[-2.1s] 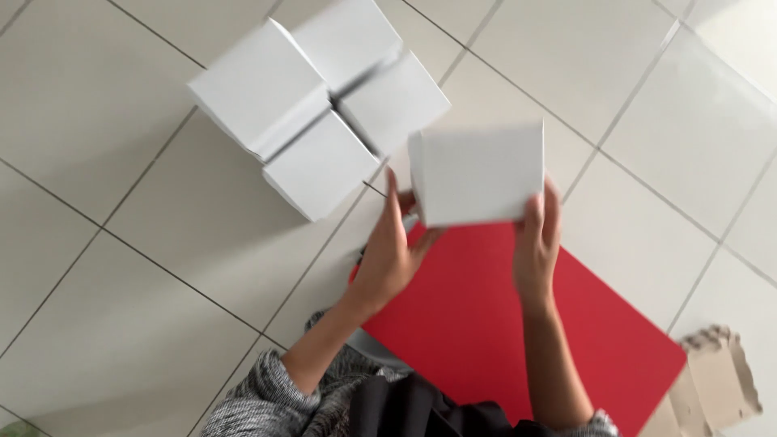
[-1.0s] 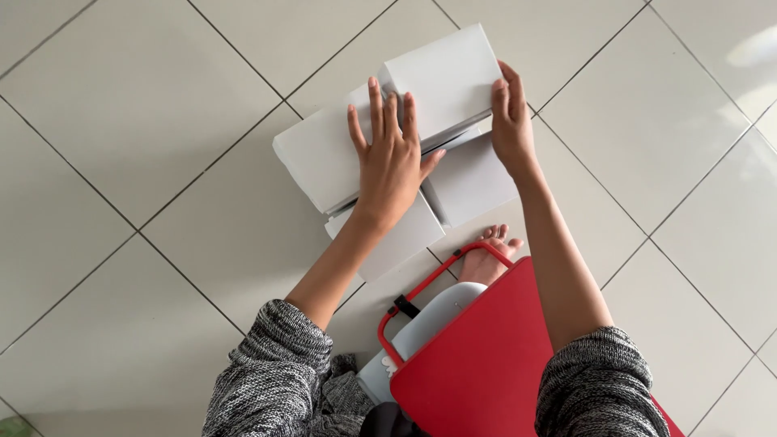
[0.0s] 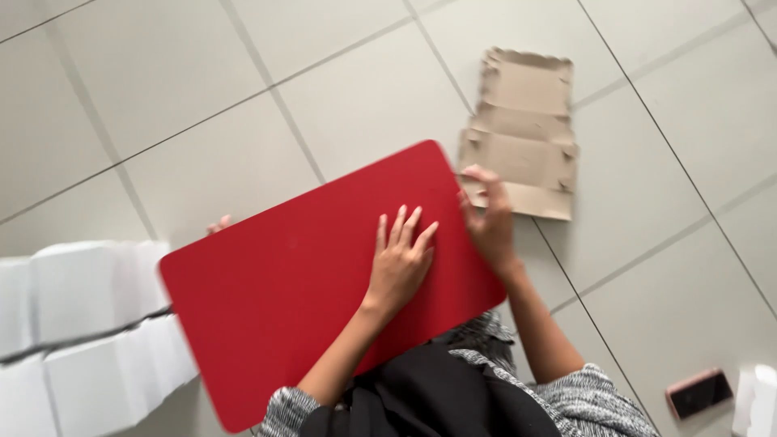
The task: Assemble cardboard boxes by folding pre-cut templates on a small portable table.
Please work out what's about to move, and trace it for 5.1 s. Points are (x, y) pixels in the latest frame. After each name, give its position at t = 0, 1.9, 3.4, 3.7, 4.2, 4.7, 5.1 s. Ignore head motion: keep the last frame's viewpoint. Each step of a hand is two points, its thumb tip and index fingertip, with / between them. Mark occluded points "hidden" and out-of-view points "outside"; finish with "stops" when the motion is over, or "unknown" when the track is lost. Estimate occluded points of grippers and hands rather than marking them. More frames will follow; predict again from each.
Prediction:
scalloped cardboard box template: (520, 136) (525, 90) (332, 296) (315, 304) (311, 284) (319, 286) (321, 282)
left hand: (430, 250)/(436, 224) (464, 136)/(480, 121) (326, 400)/(331, 381) (300, 362)/(285, 354) (289, 286)/(251, 269) (306, 280)/(293, 248) (315, 272)/(294, 246)
right hand: (462, 193)/(464, 172) (599, 160)/(588, 168) (425, 350)/(401, 330) (402, 289)/(398, 276) (335, 261)/(323, 228) (306, 263)/(298, 242) (319, 259)/(307, 233)

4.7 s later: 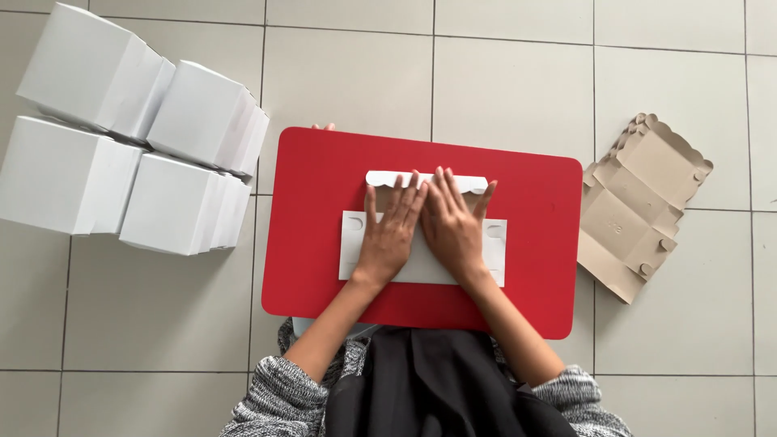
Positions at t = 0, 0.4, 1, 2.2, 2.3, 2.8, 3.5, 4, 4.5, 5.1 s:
scalloped cardboard box template: (422, 228) (424, 227) (435, 221) (401, 159) (394, 167) (385, 188) (420, 199) (404, 179) (412, 184) (388, 203)
left hand: (410, 217)/(422, 182) (418, 215)/(419, 182) (418, 168)/(435, 163) (443, 201)/(445, 192) (443, 202)/(445, 192) (448, 207)/(450, 192) (391, 246)/(397, 255) (438, 245)/(430, 204) (438, 257)/(429, 213) (439, 278)/(438, 248)
right hand: (418, 203)/(426, 181) (432, 206)/(436, 178) (486, 184)/(514, 149) (458, 195)/(465, 202) (458, 193)/(465, 200) (455, 204)/(460, 204) (517, 123)/(511, 110) (450, 201)/(456, 203) (446, 207)/(452, 215) (458, 241)/(449, 203)

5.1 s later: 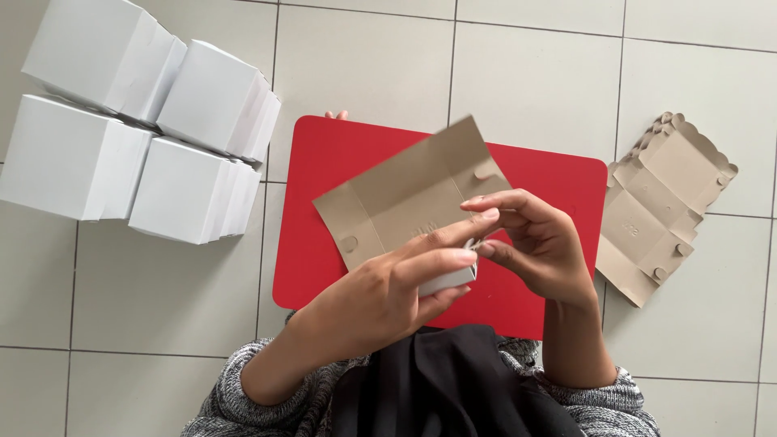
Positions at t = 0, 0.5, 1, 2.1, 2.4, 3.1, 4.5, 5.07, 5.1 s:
scalloped cardboard box template: (413, 206) (401, 216) (397, 174) (393, 167) (376, 185) (371, 205) (400, 198) (391, 207) (389, 211)
left hand: (464, 288)/(469, 260) (441, 278)/(493, 291) (379, 314)/(405, 239) (427, 213)/(430, 184) (423, 202)/(430, 186) (418, 225)/(415, 225) (447, 274)/(452, 198) (446, 239)/(450, 216) (446, 239)/(448, 215)
right hand: (483, 248)/(475, 208) (485, 271)/(475, 270) (410, 294)/(406, 283) (497, 130)/(501, 99) (433, 227)/(440, 208) (469, 218)/(482, 217) (451, 212)/(499, 205) (450, 216)/(496, 198) (451, 218)/(489, 203)

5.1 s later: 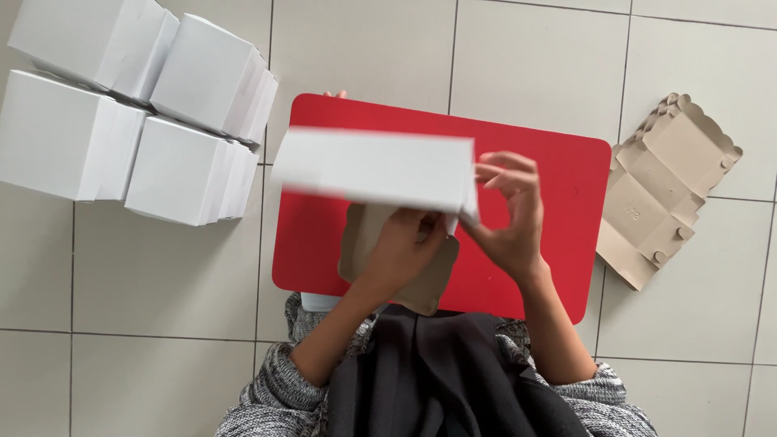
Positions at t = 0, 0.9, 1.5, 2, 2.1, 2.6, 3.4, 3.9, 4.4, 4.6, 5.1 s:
scalloped cardboard box template: (388, 192) (400, 196) (401, 191) (386, 186) (397, 186) (373, 164) (469, 202) (477, 194) (471, 193) (473, 193) (469, 186)
left hand: (446, 221)/(449, 197) (444, 231)/(431, 199) (432, 238)/(425, 204) (431, 241)/(414, 193) (432, 240)/(412, 195) (447, 259)/(428, 218) (438, 277)/(479, 225) (476, 243)/(466, 242) (425, 142)/(460, 169) (445, 155)/(457, 173) (450, 176)/(455, 181)
right hand: (452, 199)/(491, 183) (459, 207)/(461, 209) (451, 212)/(448, 215) (450, 233)/(442, 231) (454, 231)/(448, 229) (522, 220)/(501, 158) (540, 264)/(546, 151) (551, 209)/(548, 158) (511, 207)/(529, 166) (514, 207)/(523, 171) (508, 185)/(504, 150)

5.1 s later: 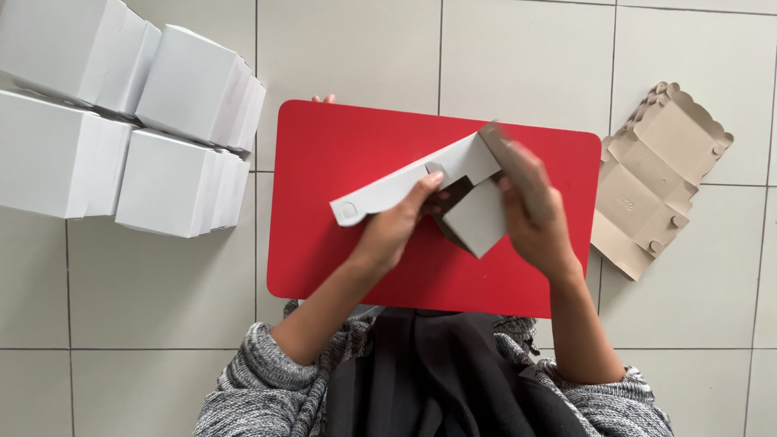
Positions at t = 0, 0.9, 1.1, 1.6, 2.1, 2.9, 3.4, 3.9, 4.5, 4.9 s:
scalloped cardboard box template: (459, 188) (448, 201) (446, 201) (442, 194) (447, 188) (444, 180) (446, 175) (447, 176) (439, 185) (440, 184)
left hand: (440, 179)/(446, 183) (450, 194)/(460, 191) (448, 192)/(460, 191) (450, 205)/(457, 191) (481, 225)/(485, 207) (476, 200)/(475, 189) (471, 204)/(465, 180) (473, 213)/(469, 183) (463, 204)/(468, 191) (470, 208)/(470, 191)
right hand: (497, 185)/(492, 151) (478, 195)/(481, 193) (476, 194)/(475, 190) (464, 188)/(465, 178) (459, 191)/(473, 167) (497, 203)/(502, 200) (490, 197)/(492, 199) (486, 207)/(493, 208) (595, 287)/(575, 233) (488, 229)/(512, 208)

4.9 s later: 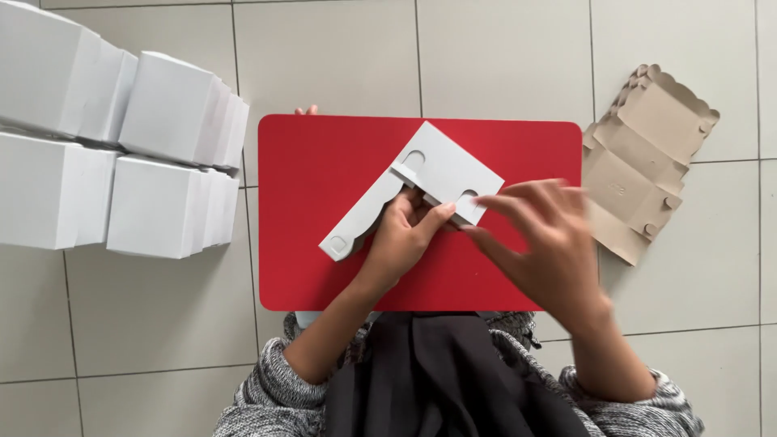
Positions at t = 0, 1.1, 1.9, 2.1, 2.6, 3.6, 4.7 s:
scalloped cardboard box template: (421, 182) (423, 166) (423, 157) (417, 152) (423, 197) (399, 184) (321, 211)
left hand: (452, 203)/(452, 186) (446, 190)/(445, 167) (444, 186)/(441, 162) (446, 200)/(436, 156) (288, 183)/(318, 144) (372, 184)/(371, 125) (295, 238)/(244, 219)
right hand: (469, 223)/(490, 200) (479, 178)/(481, 183) (462, 193)/(464, 187) (450, 197)/(455, 166) (507, 133)/(495, 142) (421, 241)/(410, 215) (377, 195)/(368, 172)

